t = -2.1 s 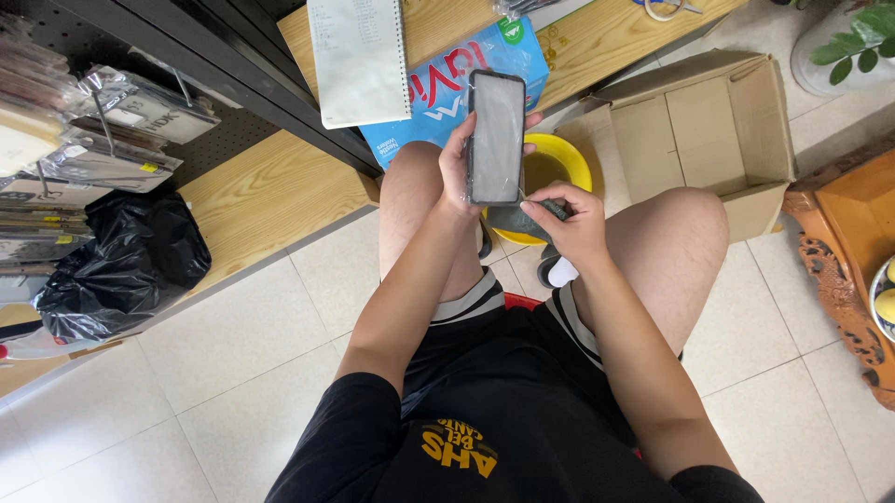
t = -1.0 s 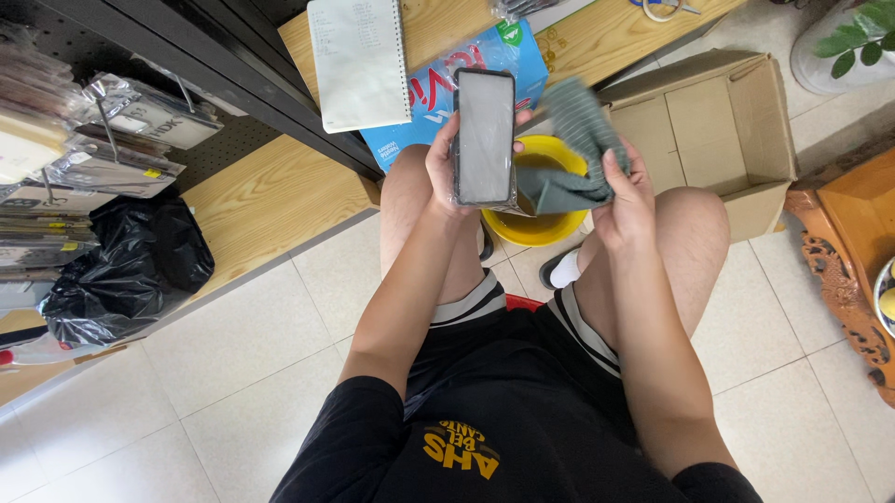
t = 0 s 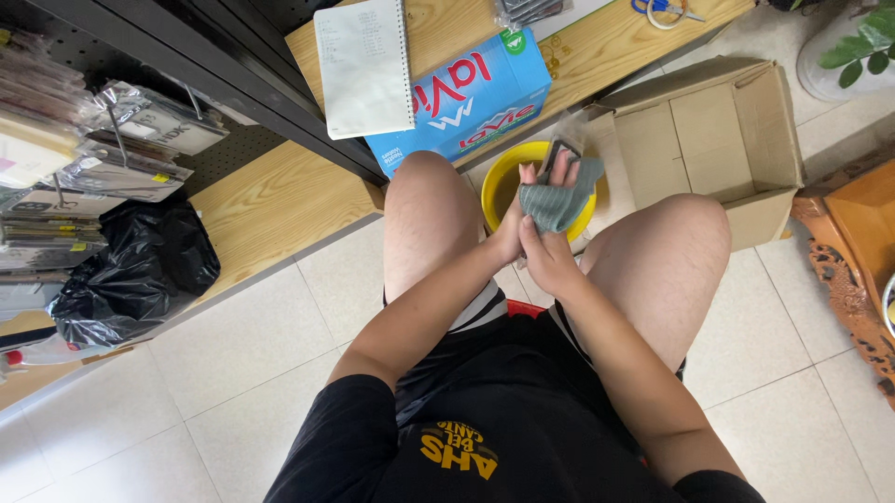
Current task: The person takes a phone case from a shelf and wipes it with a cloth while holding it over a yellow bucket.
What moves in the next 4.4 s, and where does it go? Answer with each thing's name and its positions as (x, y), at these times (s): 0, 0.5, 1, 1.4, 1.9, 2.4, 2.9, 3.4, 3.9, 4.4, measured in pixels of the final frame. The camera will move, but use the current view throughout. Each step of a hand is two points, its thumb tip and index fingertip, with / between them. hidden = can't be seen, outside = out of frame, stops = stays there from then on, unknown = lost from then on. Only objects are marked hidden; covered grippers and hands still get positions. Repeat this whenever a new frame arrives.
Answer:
brown patterned phone case in clear plastic sleeve: (557, 170) (574, 233) (553, 234) (554, 241) (552, 233) (554, 198) (583, 200) (542, 160) (563, 181) (583, 201)
gray-green ribbed cloth: (562, 198) (628, 174) (617, 176) (599, 177) (620, 171) (557, 198) (614, 169) (590, 171) (551, 190) (624, 160)
left hand: (532, 185)/(563, 152) (583, 228)/(602, 182) (584, 231)/(588, 195) (577, 221)/(583, 187) (574, 212)/(587, 186) (566, 204)/(578, 163) (577, 210)/(607, 183) (545, 163)/(557, 116) (553, 186)/(563, 153) (582, 217)/(602, 205)
right hand: (527, 206)/(551, 158) (600, 186)/(614, 142) (640, 163)/(615, 132) (608, 183)/(600, 140) (612, 166)/(632, 137) (552, 191)/(554, 153) (622, 134)/(620, 131) (607, 153)/(605, 151) (524, 193)/(525, 155) (618, 151)/(630, 125)

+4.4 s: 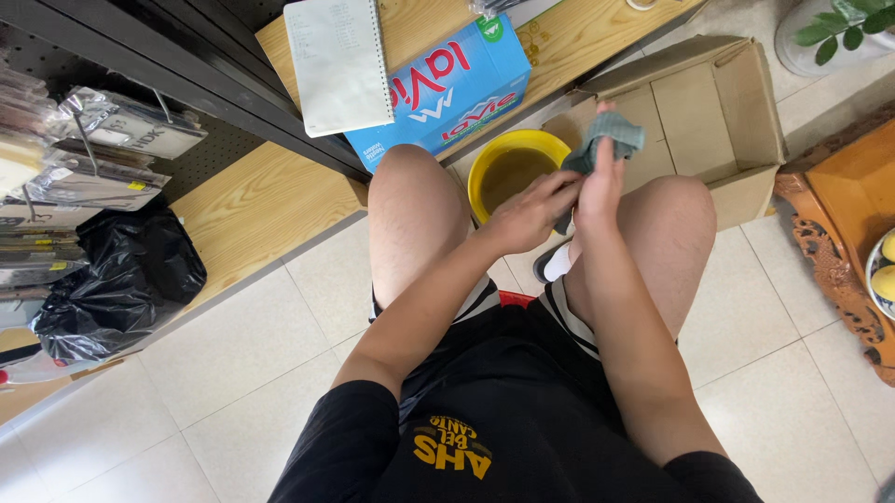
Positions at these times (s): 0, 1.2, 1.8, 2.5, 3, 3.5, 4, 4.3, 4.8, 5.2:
brown patterned phone case in clear plastic sleeve: (566, 189) (556, 183) (473, 148) (472, 153) (480, 160) (481, 169) (505, 144) (505, 144) (467, 139) (533, 151)
gray-green ribbed cloth: (606, 145) (597, 142) (571, 179) (553, 183) (553, 181) (541, 191) (552, 175) (549, 177) (576, 171) (505, 171)
left hand: (566, 205)/(586, 192) (560, 202)/(571, 188) (432, 111)/(443, 74) (423, 99)/(459, 78) (441, 100)/(476, 86) (455, 113)/(485, 92) (505, 113)/(542, 113) (500, 118)/(538, 126) (437, 104)/(491, 107) (504, 148)/(518, 130)
right hand: (599, 137)/(610, 110) (582, 132)/(581, 108) (588, 149)/(584, 123) (533, 220)/(531, 150) (517, 209)/(519, 197) (506, 215)/(512, 206) (507, 189)/(521, 180) (520, 182)/(533, 181) (574, 172)/(562, 149) (506, 186)/(519, 140)

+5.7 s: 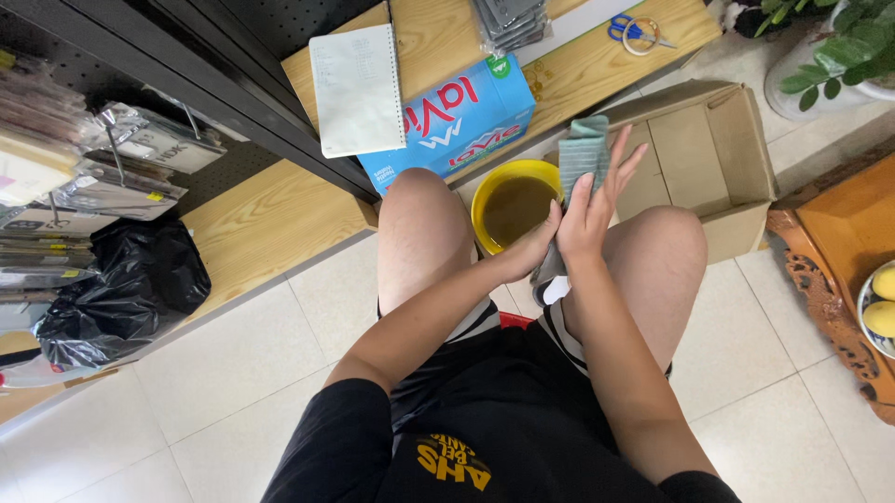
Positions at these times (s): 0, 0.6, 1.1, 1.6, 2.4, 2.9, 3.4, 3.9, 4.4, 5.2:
brown patterned phone case in clear plastic sleeve: (550, 261) (518, 184) (481, 160) (529, 173) (543, 210) (511, 171) (558, 199) (531, 225) (533, 204) (540, 209)
gray-green ribbed cloth: (582, 161) (594, 201) (571, 192) (536, 197) (611, 178) (522, 219) (590, 185) (572, 188) (559, 189) (590, 191)
left hand: (556, 190)/(582, 212) (558, 162)/(545, 172) (469, 131)/(495, 137) (505, 159)/(527, 153) (565, 203)/(569, 183) (504, 152)/(528, 153) (561, 187)/(566, 172) (546, 208)/(549, 159) (542, 205)/(553, 178) (552, 208)/(565, 178)
right hand: (588, 176)/(620, 136) (660, 172)/(635, 146) (593, 171)/(569, 158) (511, 205)/(514, 165) (645, 162)/(638, 131) (499, 227)/(498, 195) (578, 183)/(587, 146) (566, 175)/(564, 148) (544, 191)/(545, 154) (621, 160)/(584, 152)

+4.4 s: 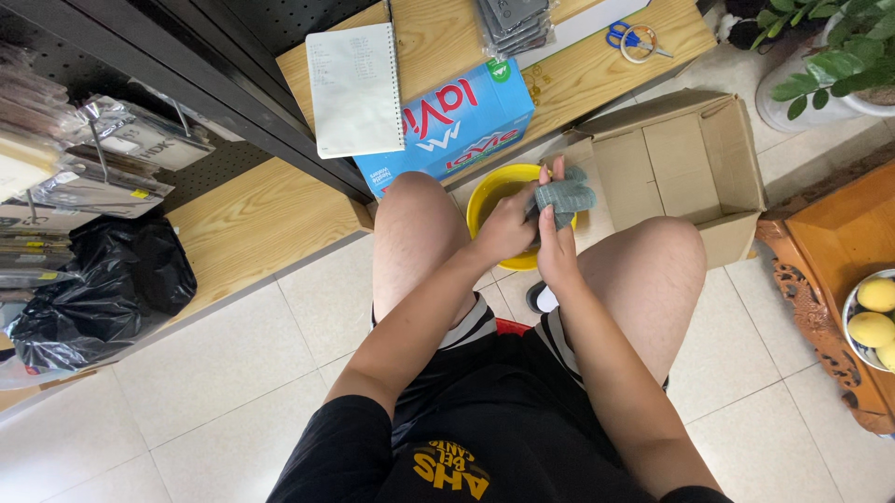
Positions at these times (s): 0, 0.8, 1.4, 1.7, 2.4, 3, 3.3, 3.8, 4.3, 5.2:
brown patterned phone case in clear plastic sleeve: (534, 212) (542, 218) (527, 182) (506, 190) (515, 200) (523, 210) (461, 170) (452, 171) (462, 200) (426, 404)
gray-green ribbed cloth: (564, 200) (594, 203) (572, 206) (559, 205) (570, 199) (603, 198) (571, 208) (466, 58) (382, 28) (382, 28)
left hand: (543, 214)/(555, 187) (554, 218)/(568, 188) (566, 206)/(507, 135) (510, 160)/(503, 128) (558, 233)/(571, 218) (539, 204)/(561, 167) (439, 135)/(425, 104) (416, 150)/(400, 131) (432, 169)/(417, 141) (401, 374)/(403, 334)
right hand: (547, 201)/(549, 164) (625, 172)/(587, 162) (546, 197)/(543, 201) (528, 216)/(525, 196) (533, 211)/(528, 175) (602, 175)/(597, 189) (569, 179)/(580, 220) (471, 40)/(478, 76) (546, 102)/(534, 117) (587, 176)/(582, 177)

